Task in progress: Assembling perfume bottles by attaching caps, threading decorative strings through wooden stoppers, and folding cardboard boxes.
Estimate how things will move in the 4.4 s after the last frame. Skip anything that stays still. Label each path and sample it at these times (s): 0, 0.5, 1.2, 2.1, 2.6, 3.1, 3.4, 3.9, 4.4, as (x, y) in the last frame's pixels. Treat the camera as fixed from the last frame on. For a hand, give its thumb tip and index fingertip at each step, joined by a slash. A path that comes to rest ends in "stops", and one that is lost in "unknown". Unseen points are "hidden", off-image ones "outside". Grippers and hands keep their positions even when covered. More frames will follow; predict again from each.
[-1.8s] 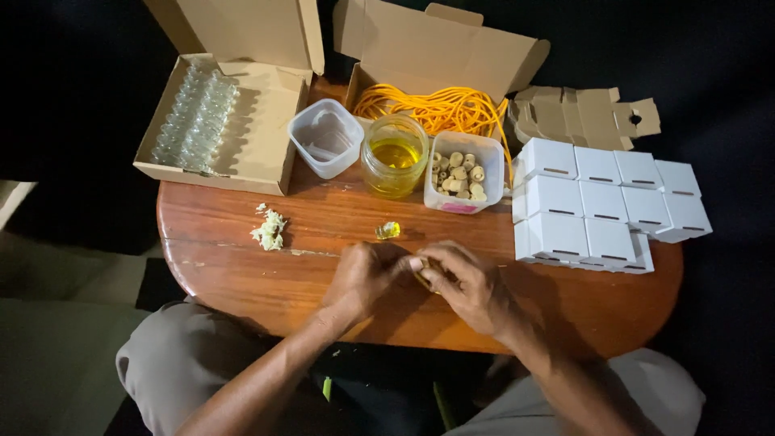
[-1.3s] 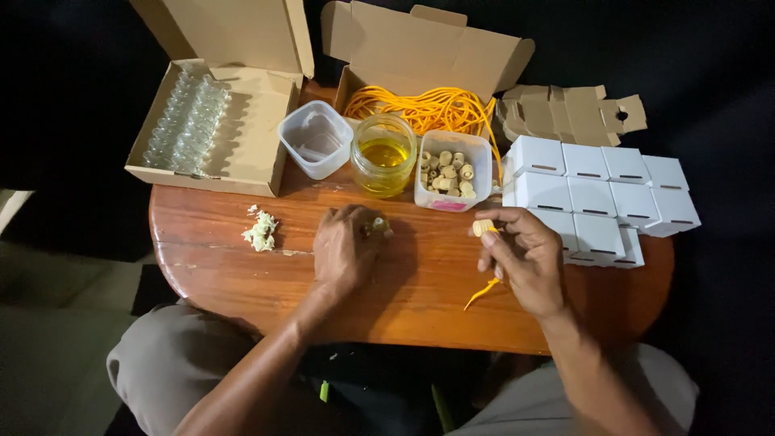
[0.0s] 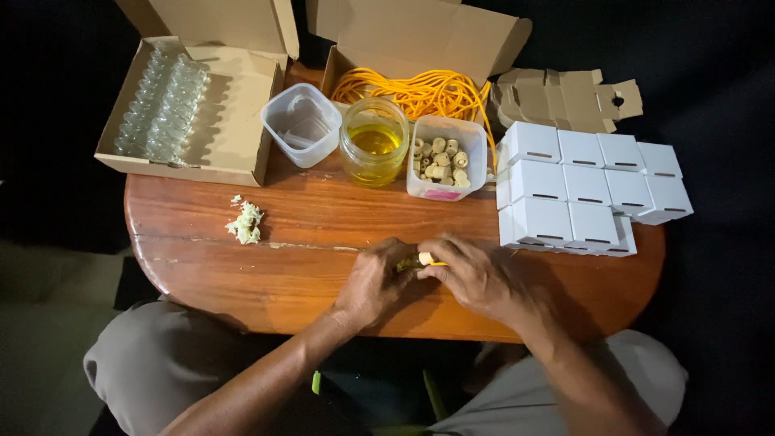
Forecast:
small glass perfume bottle: (406, 264) (408, 265) (408, 267) (407, 269) (415, 268) (396, 247) (385, 234) (408, 254) (363, 213)
wooden cap with orange cord: (426, 258) (429, 259) (428, 261) (425, 265) (431, 269) (412, 246) (401, 233) (421, 255) (380, 209)
left hand: (422, 274)/(424, 258) (423, 280)/(423, 262) (418, 284)/(420, 262) (423, 280)/(424, 267) (425, 286)/(428, 272) (432, 289)/(427, 276) (392, 245)/(397, 228) (421, 265)/(420, 255) (375, 223)/(373, 207)
right hand: (422, 268)/(419, 244) (414, 271)/(414, 239) (430, 266)/(423, 253) (417, 275)/(433, 272) (419, 279)/(439, 275) (419, 258)/(441, 274) (456, 244)/(458, 256) (434, 255)/(424, 234) (501, 241)/(501, 266)

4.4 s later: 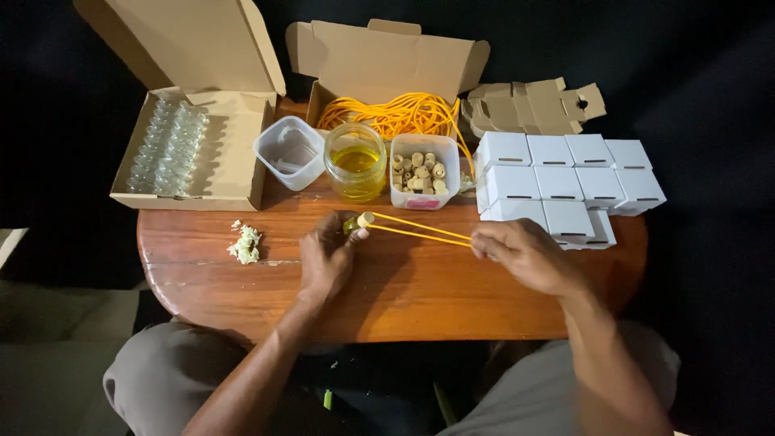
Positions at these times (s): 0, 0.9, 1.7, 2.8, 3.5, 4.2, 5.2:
small glass perfume bottle: (351, 225) (388, 270) (371, 243) (350, 221) (345, 227) (350, 228) (343, 227)
wooden cap with orange cord: (366, 220) (404, 271) (385, 236) (350, 216) stops
left hand: (364, 234)/(361, 220) (382, 285)/(400, 258) (376, 255)/(376, 236) (387, 251)/(387, 232) (383, 243)/(383, 234) (395, 250)/(376, 261) (385, 241)/(382, 236)
right hand: (478, 239)/(480, 263) (413, 268)/(394, 231) (408, 262)/(405, 260) (411, 247)/(406, 247) (404, 240)/(395, 241) (401, 241)/(394, 226) (408, 171)/(412, 175)

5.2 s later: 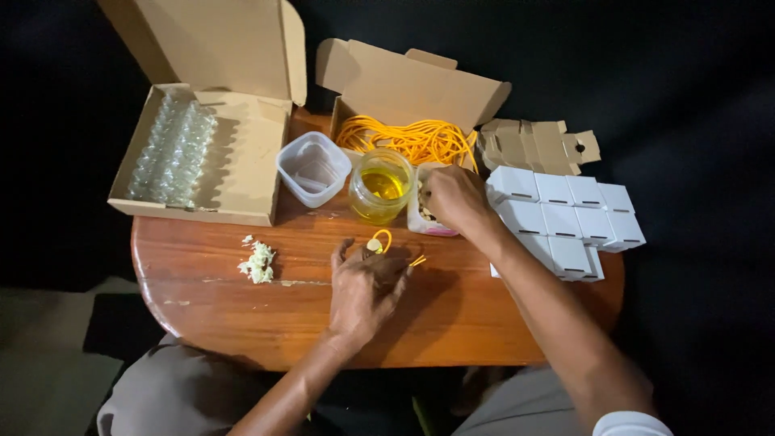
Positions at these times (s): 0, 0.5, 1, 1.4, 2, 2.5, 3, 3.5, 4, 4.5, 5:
left hand: (415, 270)/(410, 265) (402, 259)/(398, 254) (400, 256)/(397, 252) (399, 255)/(396, 251) (400, 255)/(396, 250) (404, 258)/(401, 253) (397, 257)/(397, 252) (404, 263)/(402, 254) (404, 261)/(400, 252) stops
right hand: (422, 195)/(425, 199) (425, 200)/(434, 196) (428, 198)/(434, 201) (431, 205)/(441, 200) (426, 201)/(431, 203) (423, 247)/(423, 235) (417, 248)/(416, 235) (414, 253)/(413, 243) (414, 252)/(411, 246) (412, 247)/(410, 240) (413, 245)/(412, 240)

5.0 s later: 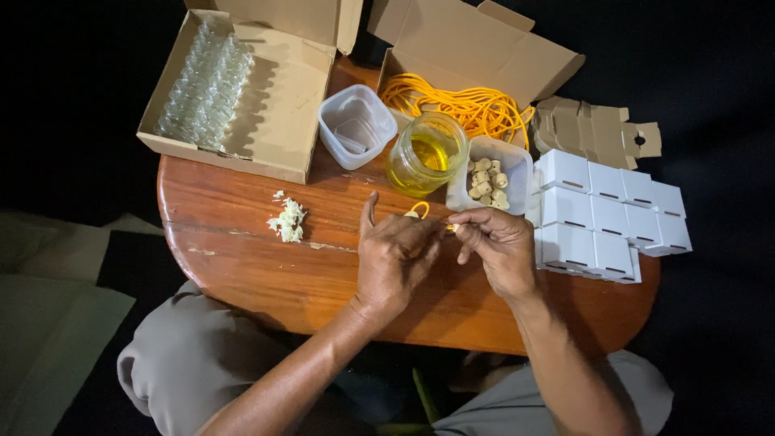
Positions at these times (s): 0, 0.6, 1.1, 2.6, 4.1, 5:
wooden cap with orange cord: (413, 214) (413, 215) (414, 215) (444, 206) (432, 209) (430, 208)
left hand: (440, 237)/(439, 229) (440, 235)/(440, 228) (447, 239)/(446, 230) (439, 214)/(439, 202) (426, 229)/(429, 200) (438, 219)/(430, 197)
right hand: (455, 224)/(453, 218) (454, 225)/(451, 219) (457, 230)/(460, 226) (617, 209)/(595, 216) (564, 140)/(569, 130) (566, 122)/(567, 125)

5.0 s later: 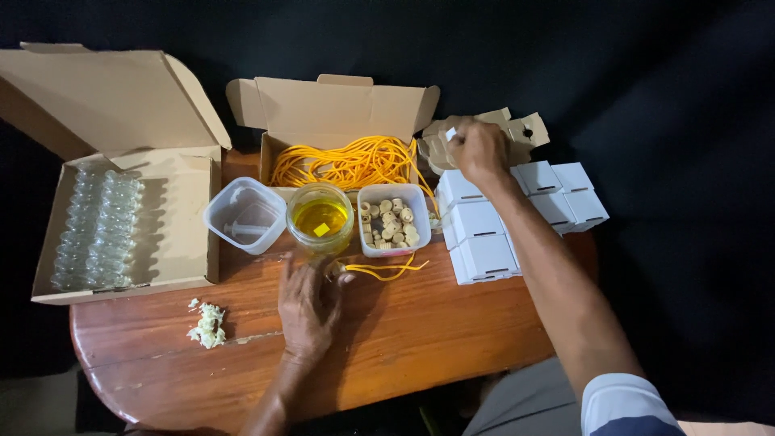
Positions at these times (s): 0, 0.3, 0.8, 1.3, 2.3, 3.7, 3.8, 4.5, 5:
flat white and brown box blank: (484, 131) (518, 99) (439, 386) (385, 355) (388, 351) (384, 348) (385, 347) (367, 370) (377, 366)
left hand: (348, 274)/(333, 257) (333, 276)/(317, 260) (386, 376)/(363, 325) (353, 349)/(333, 334) (397, 422)/(376, 339) (350, 407)/(361, 348) (342, 413)/(353, 355) (391, 418)/(381, 338) (332, 427)/(339, 362)
right hand: (453, 137)/(457, 138) (525, 119)/(531, 120) (529, 379)/(526, 377) (438, 327)/(439, 322) (418, 407)/(407, 329) (433, 406)/(432, 325) (440, 403)/(440, 324) (388, 431)/(375, 331) (429, 422)/(413, 338)

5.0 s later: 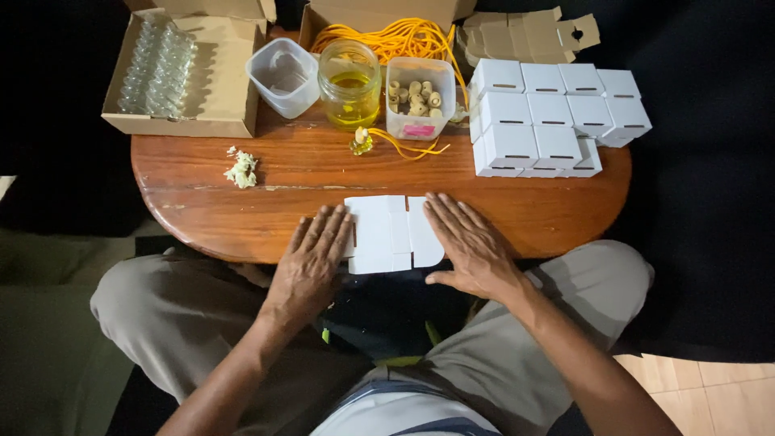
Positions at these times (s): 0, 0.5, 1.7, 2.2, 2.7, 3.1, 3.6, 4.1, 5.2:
flat white and brown box blank: (385, 233) (390, 255) (391, 224) (397, 221) (379, 222) (381, 222) (385, 217) (382, 221) (380, 231)
left hand: (339, 282)/(351, 218) (334, 270)/(347, 253) (377, 253)/(369, 203) (400, 242)/(394, 193) (361, 250)/(351, 199) (316, 259)/(314, 214) (375, 235)/(378, 194) (294, 287)/(290, 245) (350, 239)/(350, 266)
right hand: (426, 288)/(422, 209) (434, 266)/(418, 235) (421, 277)/(430, 195) (414, 265)/(436, 186) (401, 281)/(406, 195) (439, 277)/(453, 207) (394, 244)/(395, 194) (443, 273)/(459, 218) (402, 220)/(405, 212)

